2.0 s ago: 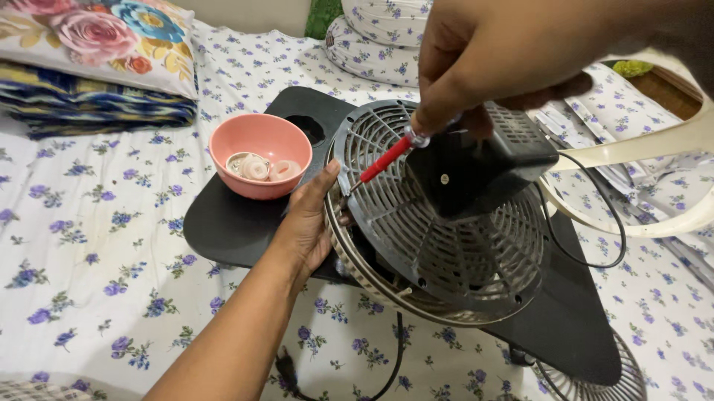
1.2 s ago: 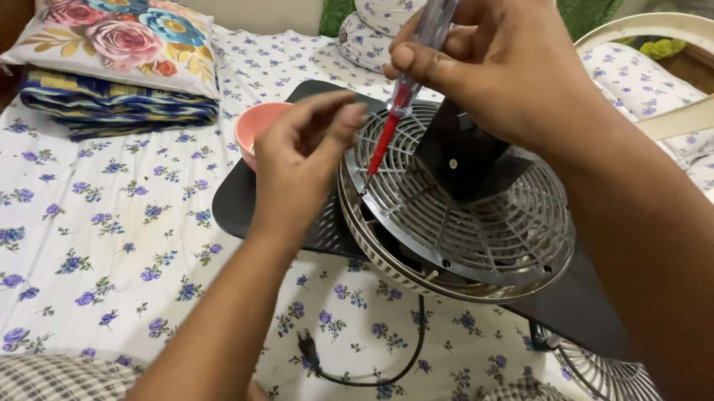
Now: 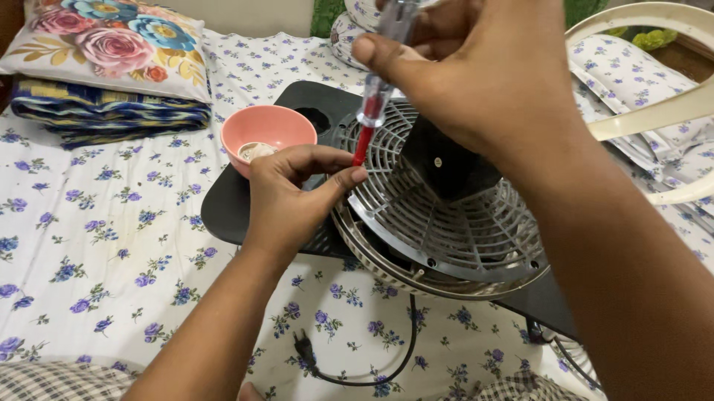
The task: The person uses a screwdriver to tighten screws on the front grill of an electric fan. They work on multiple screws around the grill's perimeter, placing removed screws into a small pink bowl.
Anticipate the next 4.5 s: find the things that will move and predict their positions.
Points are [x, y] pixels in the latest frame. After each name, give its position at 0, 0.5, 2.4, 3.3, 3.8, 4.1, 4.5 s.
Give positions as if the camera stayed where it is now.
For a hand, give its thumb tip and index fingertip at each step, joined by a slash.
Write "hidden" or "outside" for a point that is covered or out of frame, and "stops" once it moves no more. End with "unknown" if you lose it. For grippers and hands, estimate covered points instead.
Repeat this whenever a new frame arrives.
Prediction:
clear and red screwdriver: [374, 102] [380, 100] [368, 104] [386, 105] [394, 105] [367, 90] [381, 101]
left hand: [360, 173]/[353, 162] [356, 166]/[363, 163] [369, 184]/[351, 158] [368, 153]/[381, 151] [378, 163]/[374, 144] [355, 153]/[370, 146] [361, 152]/[378, 148]
right hand: [373, 47]/[427, 56] [408, 32]/[386, 5] [313, 29]/[373, 8] [384, 37]/[443, 63] [391, 29]/[423, 32] [370, 24]/outside [388, 59]/outside

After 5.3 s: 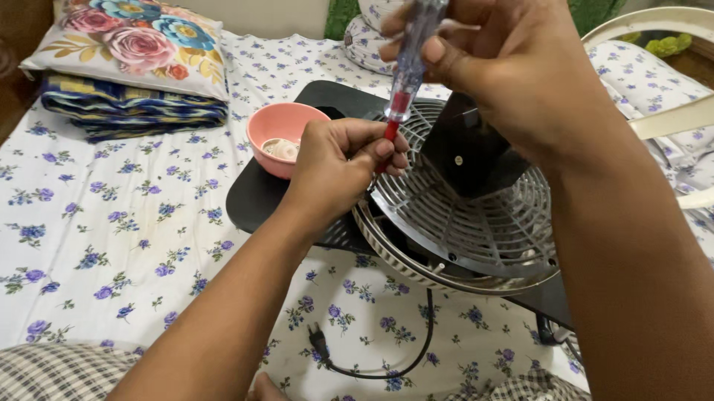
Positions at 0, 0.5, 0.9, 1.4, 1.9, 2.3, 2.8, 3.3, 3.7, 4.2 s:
clear and red screwdriver: [402, 96] [416, 93] [401, 90] [418, 95] [418, 83] [409, 79] [411, 73] [403, 77] [408, 72] [402, 76]
left hand: [391, 140]/[403, 142] [404, 152]/[401, 137] [388, 141]/[400, 137] [417, 252]/[344, 161] [403, 228]/[360, 148] [399, 114]/[389, 89] [404, 111]/[403, 98] [395, 109]/[398, 99] [395, 107]/[404, 110] [394, 120]/[397, 109]
right hand: [422, 43]/[419, 6] [412, 52]/[437, 3] [414, 50]/outside [445, 40]/[442, 13] [424, 25]/[427, 18] [396, 35]/[416, 25] [426, 18]/outside [396, 34]/outside outside [393, 15]/outside

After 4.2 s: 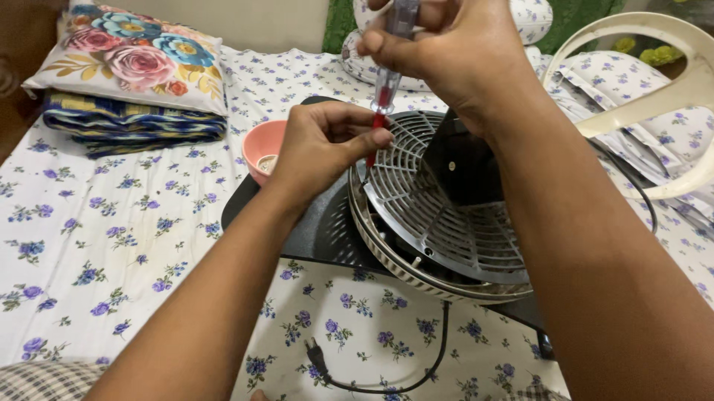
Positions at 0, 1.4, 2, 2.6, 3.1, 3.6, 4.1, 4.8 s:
clear and red screwdriver: [385, 94] [380, 95] [385, 94] [394, 97] [394, 97] [382, 88] [393, 93] [403, 94]
left hand: [381, 135]/[383, 124] [372, 134]/[386, 136] [371, 129]/[387, 128] [385, 140]/[393, 139] [381, 138]/[383, 126] [373, 140]/[378, 137] [378, 143]/[380, 135] [374, 150]/[380, 149]
right hand: [372, 37]/[387, 8] [364, 35]/[378, 22] [388, 47]/[405, 31] [400, 58]/outside [396, 55]/[420, 35] [384, 33]/[378, 6] [396, 48]/[416, 20] [413, 57]/[412, 15]

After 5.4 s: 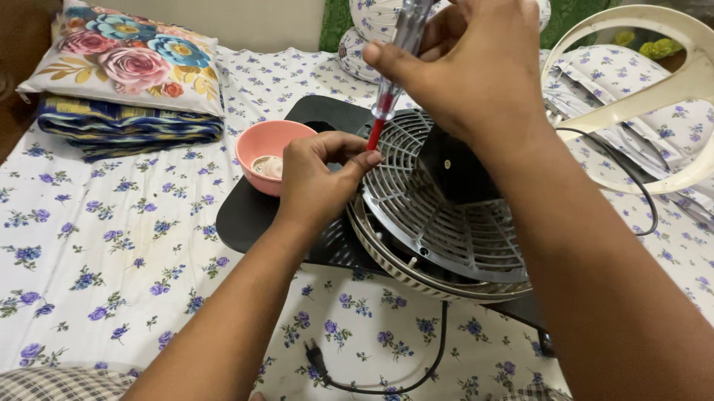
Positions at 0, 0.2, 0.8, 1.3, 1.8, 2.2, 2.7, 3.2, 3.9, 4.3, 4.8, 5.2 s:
clear and red screwdriver: [387, 98] [381, 97] [382, 91] [371, 95] [389, 95] [381, 95] [381, 95] [370, 98] [377, 96] [377, 97] [380, 112] [378, 96]
left hand: [375, 157]/[370, 148] [368, 154]/[370, 148] [358, 153]/[371, 155] [366, 153]/[369, 146] [366, 149]/[376, 149] [371, 156]/[369, 143] [371, 155]/[368, 146] [362, 153]/[371, 152] [367, 152]/[368, 144] [356, 148]/[369, 144] [376, 153]/[377, 140] [367, 149]/[373, 139]
right hand: [376, 52]/[421, 27] [369, 57]/[392, 29] [397, 52]/[408, 28] [361, 55]/[392, 3] [374, 34]/[378, 18] [368, 30]/[393, 20] [384, 37]/[401, 29] [353, 45]/[399, 38] [374, 39]/[365, 19] [373, 36]/[401, 23] [376, 38]/[401, 28] [370, 41]/[348, 23]

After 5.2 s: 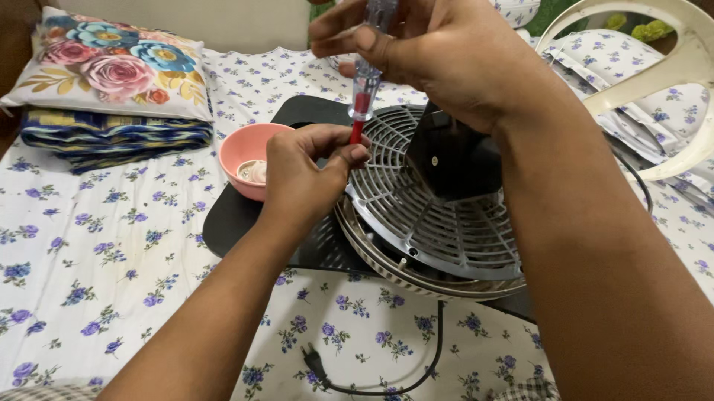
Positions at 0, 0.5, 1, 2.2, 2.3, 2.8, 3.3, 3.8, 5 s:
clear and red screwdriver: [364, 96] [367, 95] [366, 100] [363, 99] [365, 100] [360, 99] [372, 101] [354, 80] [371, 95]
right hand: [349, 41]/[327, 22] [356, 31]/[358, 27] [356, 32]/outside unknown

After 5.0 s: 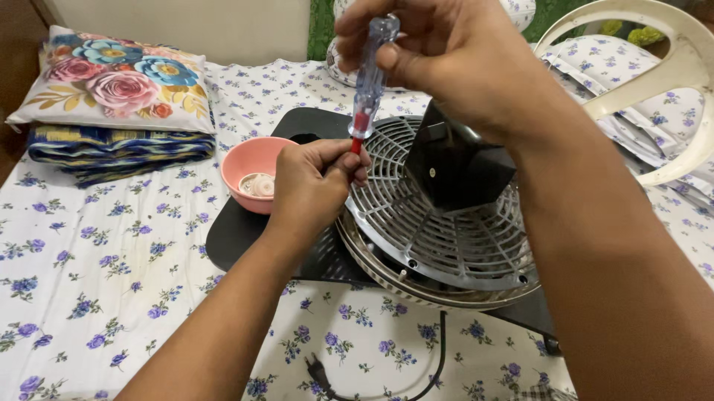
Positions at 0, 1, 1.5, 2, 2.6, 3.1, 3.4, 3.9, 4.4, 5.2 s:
clear and red screwdriver: [365, 109] [365, 112] [371, 106] [366, 121] [350, 103] [368, 108] [361, 112] [355, 121] [361, 115] [366, 123]
left hand: [356, 155]/[368, 160] [356, 149]/[368, 152] [344, 194]/[334, 167] [361, 215]/[335, 176] [358, 215]/[333, 175] [363, 214]/[335, 177] [362, 213]/[335, 176] [359, 211]/[334, 176] [360, 154]/[354, 145] [358, 155]/[371, 163]
right hand: [377, 63]/[355, 31] [352, 57]/[332, 11] [366, 19]/[357, 36] [396, 4]/[379, 56] [342, 9]/[352, 48] [381, 2]/[389, 42] [364, 8]/[376, 48] [353, 23]/[364, 59] outside/[364, 63] outside/[349, 51]

